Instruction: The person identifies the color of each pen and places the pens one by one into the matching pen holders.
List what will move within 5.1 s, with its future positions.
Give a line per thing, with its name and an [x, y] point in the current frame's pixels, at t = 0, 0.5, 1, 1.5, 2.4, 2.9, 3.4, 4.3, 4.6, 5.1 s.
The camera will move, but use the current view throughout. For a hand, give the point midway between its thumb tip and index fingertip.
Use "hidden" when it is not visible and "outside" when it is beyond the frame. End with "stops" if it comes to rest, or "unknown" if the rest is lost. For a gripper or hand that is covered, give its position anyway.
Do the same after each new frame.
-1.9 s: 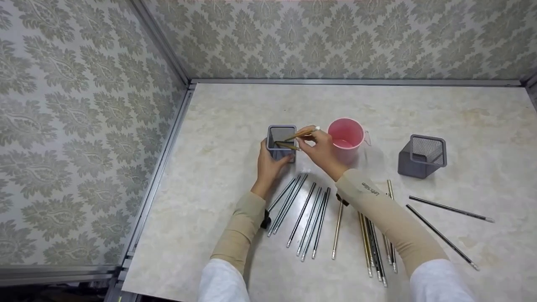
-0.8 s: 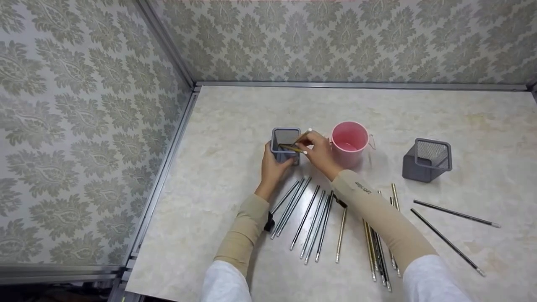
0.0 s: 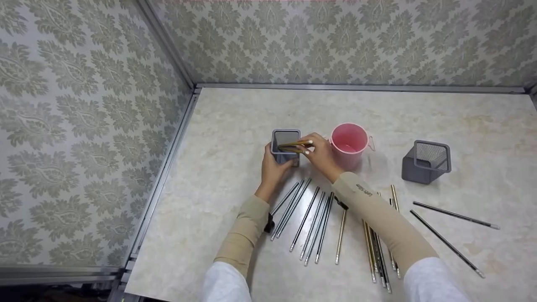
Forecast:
right hand: [293, 143] [298, 145] [300, 147] [305, 156] [313, 179] [321, 193] [324, 202] [323, 207] [323, 210] [318, 215]

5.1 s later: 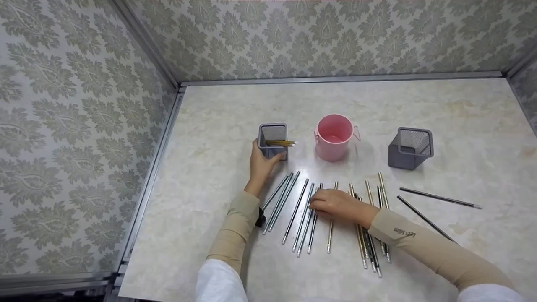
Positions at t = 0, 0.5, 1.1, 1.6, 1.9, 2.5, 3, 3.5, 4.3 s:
teal pencil: [308, 222] [308, 222] [308, 222] [307, 221] [308, 222] [308, 222] [307, 219] [306, 217] [311, 204]
right hand: [308, 206] [302, 211] [304, 213] [305, 217] [305, 217] [305, 216] [304, 211] [303, 206] [308, 197]

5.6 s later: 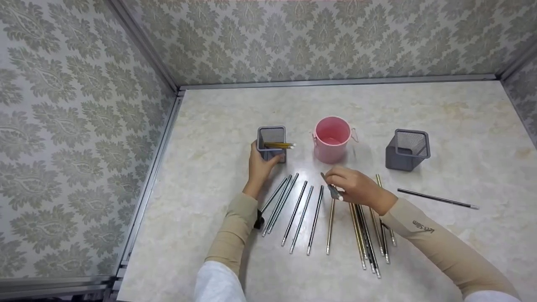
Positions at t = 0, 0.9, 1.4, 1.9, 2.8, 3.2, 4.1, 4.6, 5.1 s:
teal pencil: [331, 187] [347, 162] [352, 150] [351, 142] [338, 137] [336, 137] [332, 137] [333, 141] [332, 142]
right hand: [325, 183] [336, 158] [343, 148] [341, 141] [331, 137] [329, 137] [326, 137] stops

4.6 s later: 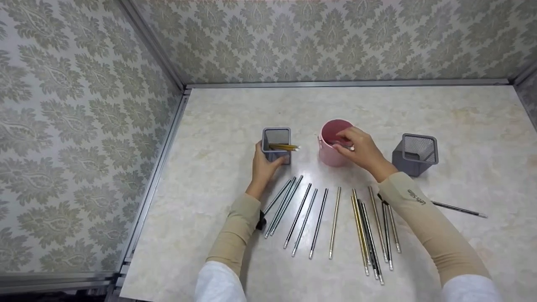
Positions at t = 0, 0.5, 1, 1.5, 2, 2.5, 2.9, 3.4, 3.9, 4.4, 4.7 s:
right hand: [330, 140] [330, 142] [329, 147] [322, 162] [314, 177] [306, 192] [303, 198] [299, 205] [298, 213] [297, 217] [297, 220]

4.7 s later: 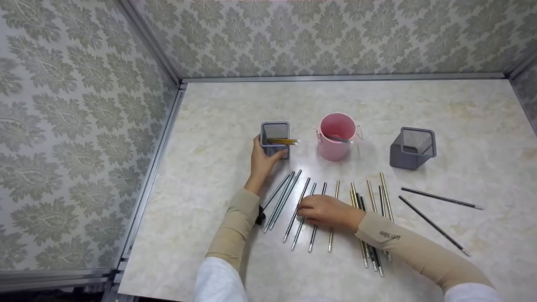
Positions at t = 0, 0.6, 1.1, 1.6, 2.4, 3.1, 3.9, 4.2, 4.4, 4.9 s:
teal pencil: [303, 218] [303, 217] [305, 217] [305, 217] [303, 216] [307, 204] [313, 191] [313, 188] [316, 184] [322, 175]
right hand: [296, 214] [296, 219] [299, 219] [299, 218] [297, 217] [300, 202] [305, 189] [307, 186] [309, 182] [317, 173]

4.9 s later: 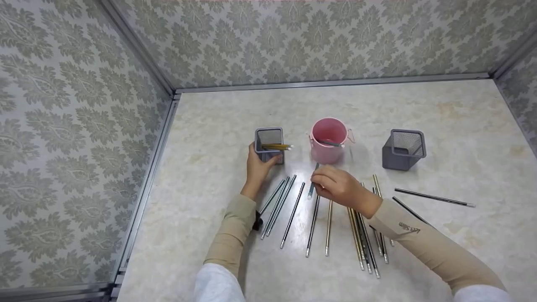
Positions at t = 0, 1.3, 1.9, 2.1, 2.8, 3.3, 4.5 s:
teal pencil: [314, 180] [332, 152] [339, 143] [339, 142] [340, 135] [343, 133] [333, 142]
right hand: [310, 178] [327, 152] [336, 141] [336, 139] [338, 132] stops

